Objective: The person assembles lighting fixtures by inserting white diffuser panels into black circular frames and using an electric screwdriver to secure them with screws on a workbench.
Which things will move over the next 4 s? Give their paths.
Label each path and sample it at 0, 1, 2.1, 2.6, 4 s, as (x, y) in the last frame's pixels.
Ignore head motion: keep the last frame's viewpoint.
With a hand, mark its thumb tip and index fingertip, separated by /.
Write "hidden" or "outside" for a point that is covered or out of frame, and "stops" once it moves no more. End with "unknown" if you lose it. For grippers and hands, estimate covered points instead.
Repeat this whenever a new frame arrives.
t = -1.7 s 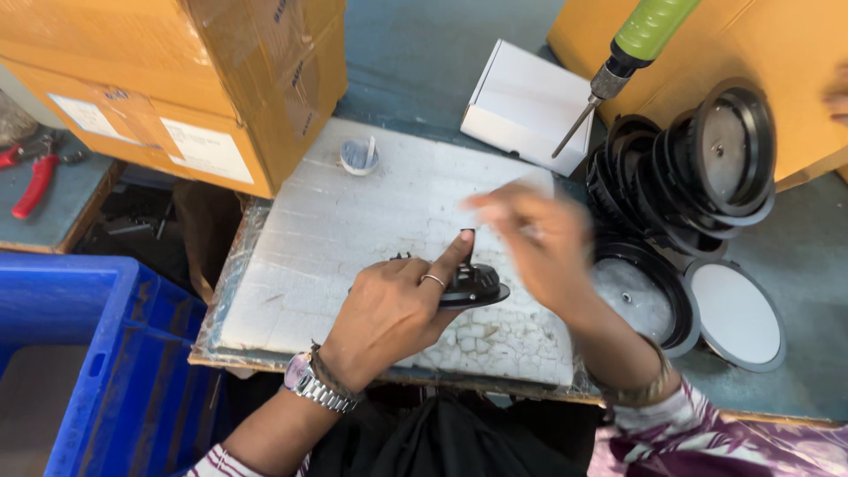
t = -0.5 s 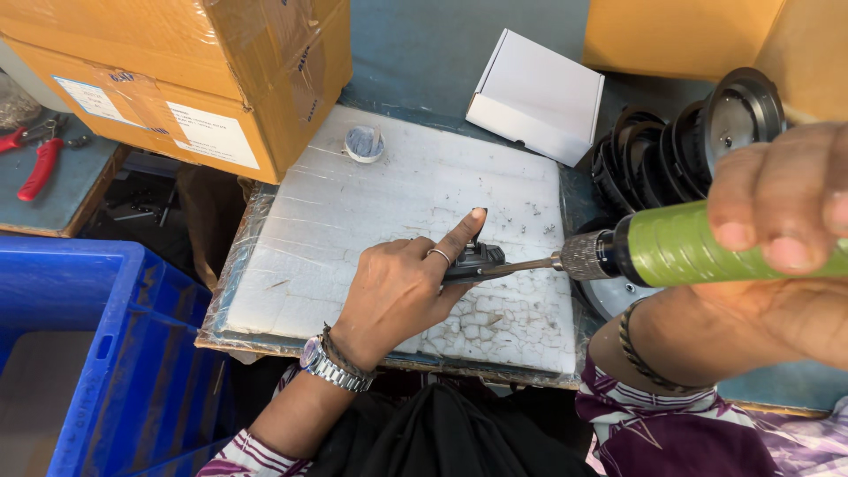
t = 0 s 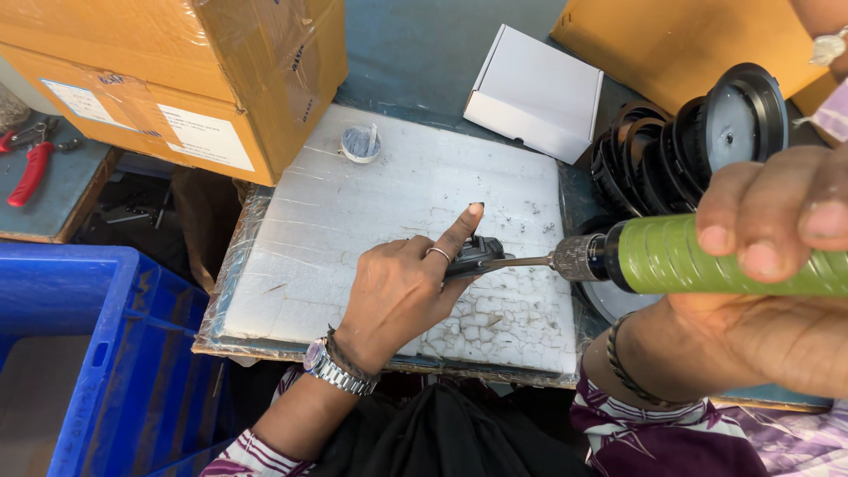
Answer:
green electric screwdriver: (662, 256) (673, 96) hidden hidden hidden
black circular fixture frame: (466, 258) (447, 268) (473, 279) (472, 281) (433, 245)
left hand: (475, 278)/(476, 206) (520, 281)/(563, 247) (552, 320)/(577, 292) (550, 325)/(572, 295) (434, 270)/(417, 217)
right hand: (798, 313)/(799, 242) (628, 94)/(633, 108) (531, 164)/(532, 188) (565, 172)/(558, 197) (478, 278)/(500, 243)

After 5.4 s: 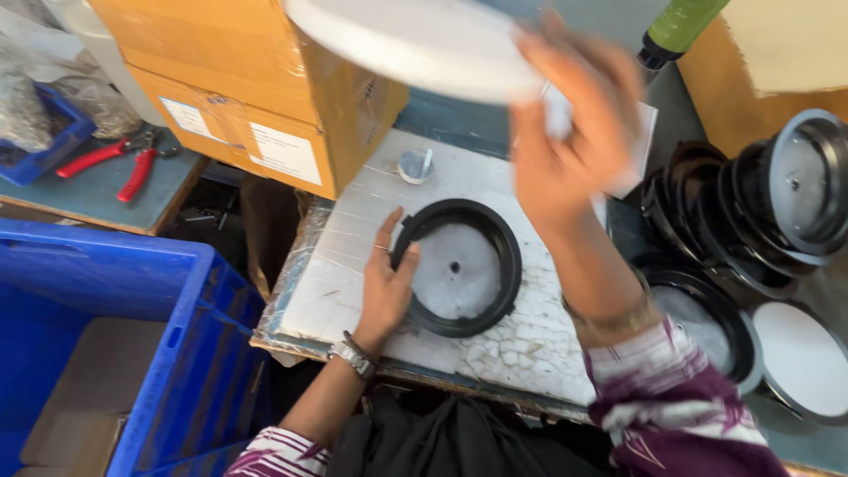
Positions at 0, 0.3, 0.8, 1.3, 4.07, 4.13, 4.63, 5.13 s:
black circular fixture frame: (456, 268) (462, 269) (515, 288) (728, 350) (666, 327) stops
white diffuser disc: (417, 40) outside hidden hidden hidden hidden hidden hidden
black round fixture with white diffuser: (799, 360) (799, 360) (799, 360) (799, 360) (799, 360) (799, 360) (799, 342) (790, 366)
left hand: (413, 246)/(397, 211) (424, 251)/(406, 214) (475, 266)/(472, 221) (473, 320)/(468, 319) outside (628, 446)/(609, 430) (466, 311)/(461, 328) (549, 338)/(551, 270)
right hand: (528, 93)/(533, 66) (376, 27)/outside (573, 262)/(584, 237) (763, 382)/(763, 364) (770, 382)/(768, 358) (787, 379)/(799, 365) (844, 354)/outside (787, 375)/outside

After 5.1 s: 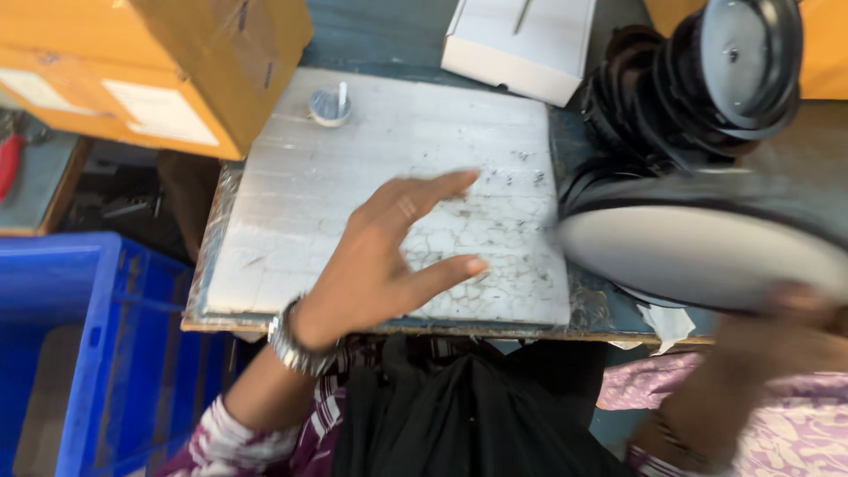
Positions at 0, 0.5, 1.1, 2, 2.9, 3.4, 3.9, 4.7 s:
green electric screwdriver: (522, 16) (522, 16) (522, 16) (680, 168) (575, 212) (597, 127) outside outside
black round fixture with white diffuser: (709, 245) (419, 250) (447, 254) (439, 246) (433, 245) (440, 243) (441, 241) (370, 175)
left hand: (476, 266)/(468, 189) (432, 267)/(418, 192) (463, 288)/(437, 191) (463, 273)/(434, 178) (461, 274)/(436, 178) (462, 267)/(438, 175) (462, 267)/(433, 175) (336, 207)/(316, 178)
right hand: (729, 252)/(791, 263) (426, 274)/(446, 226) (473, 97)/(477, 122) (842, 124)/(800, 136) (738, 261)/(759, 249) (789, 77)/(753, 52) (550, 15)/(545, 37) (497, 137)/(473, 111)

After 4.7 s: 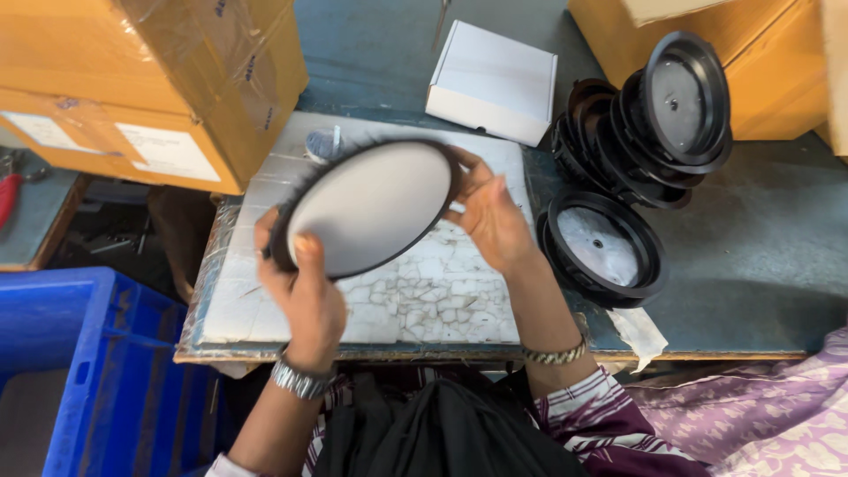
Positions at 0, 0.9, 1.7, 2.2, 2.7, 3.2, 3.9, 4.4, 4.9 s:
green electric screwdriver: (440, 20) (440, 20) outside (615, 143) (588, 215) (558, 244) (619, 109) (556, 3) (556, 3)
black round fixture with white diffuser: (367, 208) (397, 260) (423, 251) (418, 258) (415, 263) (414, 263) (421, 259) (424, 275) (420, 264)
left hand: (335, 237)/(317, 211) (426, 287)/(387, 187) (439, 277)/(416, 196) (437, 280)/(420, 202) (438, 284)/(423, 208) (440, 284)/(424, 205) (444, 279)/(431, 206) (443, 297)/(443, 226) (435, 289)/(431, 212)
right hand: (481, 175)/(459, 152) (422, 262)/(416, 241) outside (763, 82)/(719, 92) (766, 224)/(744, 183) (686, 275)/(733, 267) (761, 5)/(669, 13) (488, 220)/(492, 216) (468, 231)/(461, 228)

